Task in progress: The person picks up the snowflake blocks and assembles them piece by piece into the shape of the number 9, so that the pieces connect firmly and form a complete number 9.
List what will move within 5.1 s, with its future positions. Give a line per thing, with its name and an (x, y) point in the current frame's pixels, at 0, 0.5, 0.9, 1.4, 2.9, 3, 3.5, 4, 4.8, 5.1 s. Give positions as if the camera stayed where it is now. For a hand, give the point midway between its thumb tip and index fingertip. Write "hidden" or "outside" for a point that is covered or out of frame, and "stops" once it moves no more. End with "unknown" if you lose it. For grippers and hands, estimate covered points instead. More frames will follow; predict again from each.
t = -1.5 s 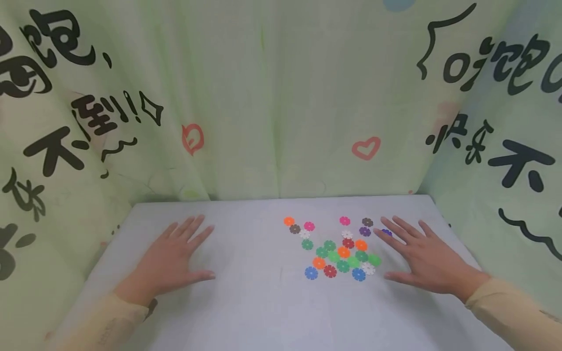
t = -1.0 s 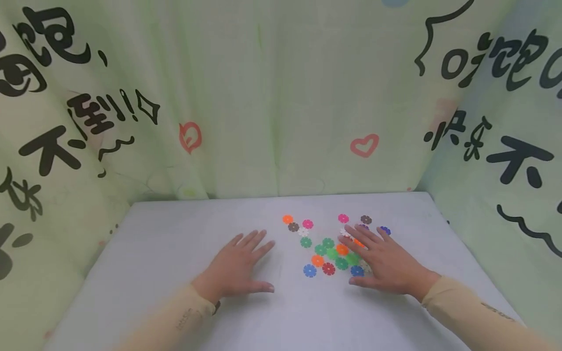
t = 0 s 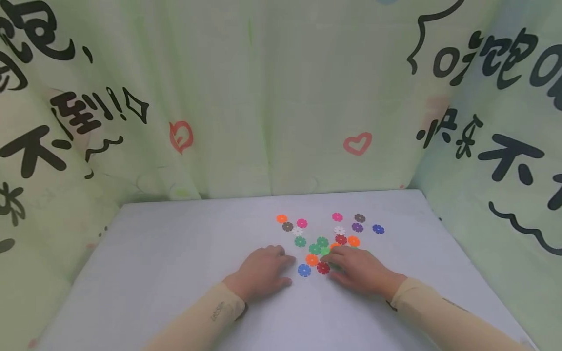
blue snowflake block: (305, 270) (305, 270) (305, 272) (303, 272) (293, 263) (294, 263) (293, 262) (293, 258) (293, 260) (287, 262)
red snowflake block: (323, 268) (323, 268) (323, 268) (323, 268) (306, 263) (306, 263) (304, 263) (304, 260) (301, 259) (299, 259)
left hand: (300, 269) (310, 268) (310, 270) (309, 270) (300, 260) (300, 260) (301, 258) (301, 256) (305, 260) (305, 263)
right hand: (332, 268) (329, 268) (328, 268) (330, 267) (315, 263) (315, 263) (313, 263) (315, 260) (310, 260) (308, 259)

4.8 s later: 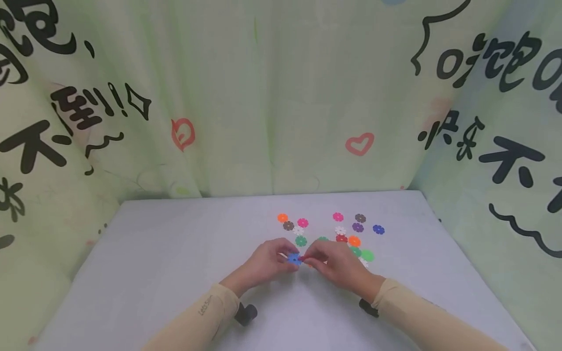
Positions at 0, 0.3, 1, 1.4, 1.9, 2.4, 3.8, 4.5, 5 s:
blue snowflake block: (294, 259) (289, 261) (270, 259) (270, 259) (270, 259) (274, 259) (266, 263) (266, 272) (266, 278)
red snowflake block: (303, 258) (300, 258) (282, 259) (283, 259) (283, 258) (286, 260) (274, 257) (268, 258) (268, 263)
orange snowflake block: hidden hidden (312, 261) (312, 262) (299, 261) (296, 260) (282, 258) stops
left hand: (307, 260) (306, 262) (291, 262) (291, 261) (292, 260) (295, 263) (292, 259) stops
right hand: (312, 260) (310, 259) (319, 259) (319, 259) (306, 256) (304, 255) (332, 257) (344, 260) (338, 257)

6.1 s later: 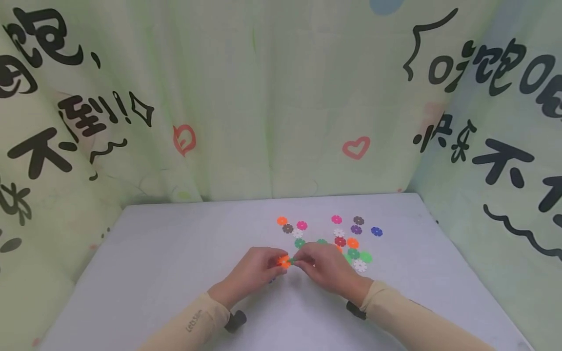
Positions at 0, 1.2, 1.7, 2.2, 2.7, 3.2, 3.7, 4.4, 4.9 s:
blue snowflake block: hidden (264, 289) (263, 290) (263, 290) (265, 292) (267, 290) (268, 292) (260, 294) (251, 298)
red snowflake block: hidden (266, 278) (264, 279) (265, 278) (267, 281) (268, 280) (269, 281) (260, 285) (253, 289)
orange snowflake block: (284, 262) hidden hidden hidden (271, 275) (273, 274) (274, 275) hidden hidden
dark green snowflake block: (293, 261) (276, 260) (274, 259) (275, 260) (279, 263) (282, 262) (284, 264) (275, 264) (267, 266)
blue snowflake block: hidden hidden (349, 274) (329, 263) (291, 260) (294, 254) (291, 261) (285, 263) (276, 265)
left hand: (295, 263) (285, 262) (282, 261) (283, 263) (286, 266) (288, 267) (289, 268) (292, 264) (285, 266)
right hand: (302, 262) (345, 266) (355, 271) (336, 260) (300, 255) (303, 250) (301, 257) (299, 257) (336, 252)

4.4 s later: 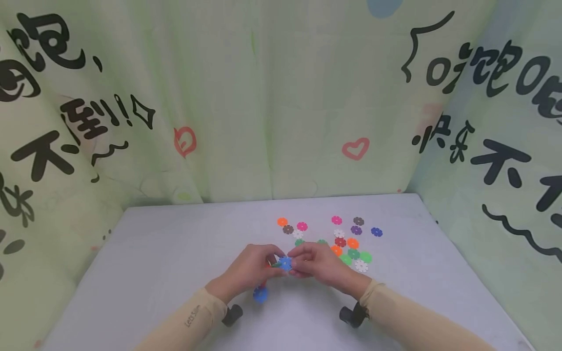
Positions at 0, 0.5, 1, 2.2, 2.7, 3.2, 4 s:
blue snowflake block: (261, 294) (252, 298) (251, 301) (258, 300) (261, 301) (262, 301) (256, 299)
dark green snowflake block: (276, 264) (267, 267) (265, 268) hidden hidden hidden hidden
blue snowflake block: (285, 263) (277, 266) (275, 267) (275, 262) stops
light green snowflake block: (326, 255) (326, 255) (325, 255) (293, 259) (286, 261) stops
right hand: (299, 258) (336, 252) (332, 254) (301, 258) (295, 261) stops

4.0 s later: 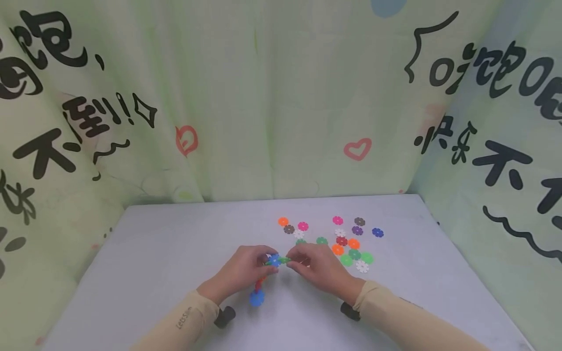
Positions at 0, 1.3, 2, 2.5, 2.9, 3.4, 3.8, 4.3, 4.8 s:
blue snowflake block: (257, 298) (258, 299) (259, 301) (270, 313) stops
red snowflake block: (259, 287) (260, 287) (260, 289) (266, 302) stops
orange snowflake block: (262, 280) (263, 280) (263, 280) (264, 290) stops
blue snowflake block: (274, 260) (277, 260) (274, 258) (271, 263) (265, 262) stops
light green snowflake block: (284, 260) (286, 260) (283, 259) (280, 263) (275, 263) stops
light green snowflake block: (347, 260) (347, 260) (347, 260) (347, 260) (347, 260) (347, 260) (346, 260) (289, 261) (286, 264)
right hand: (294, 260) (295, 260) (294, 258) (291, 261) (318, 256) (353, 258) (351, 257) (299, 255) (297, 258)

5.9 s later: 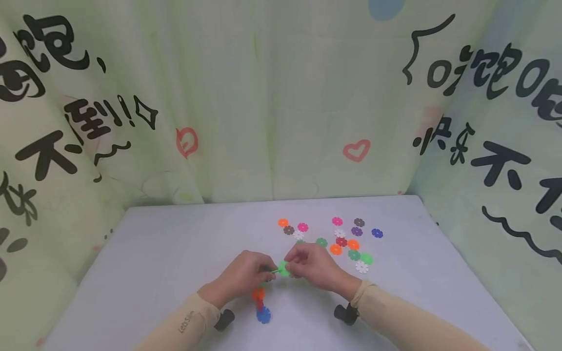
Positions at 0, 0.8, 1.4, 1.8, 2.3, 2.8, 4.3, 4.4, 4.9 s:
light green snowflake block: (274, 271) (274, 271) (274, 271) (276, 270) (274, 265) (270, 268) (266, 266) stops
light green snowflake block: (284, 268) (286, 266) (286, 264) (283, 265) (282, 262) (280, 266) (273, 263) stops
white snowflake block: (362, 266) (362, 266) (362, 266) (362, 266) (362, 266) (362, 266) (363, 268) (363, 268) (321, 266)
left hand: (284, 274) (282, 275) (282, 273) (282, 273) (283, 268) (283, 267) (279, 263) stops
right hand: (294, 263) (296, 260) (295, 259) (294, 261) (293, 259) (299, 259) (365, 269) (365, 268) (330, 263)

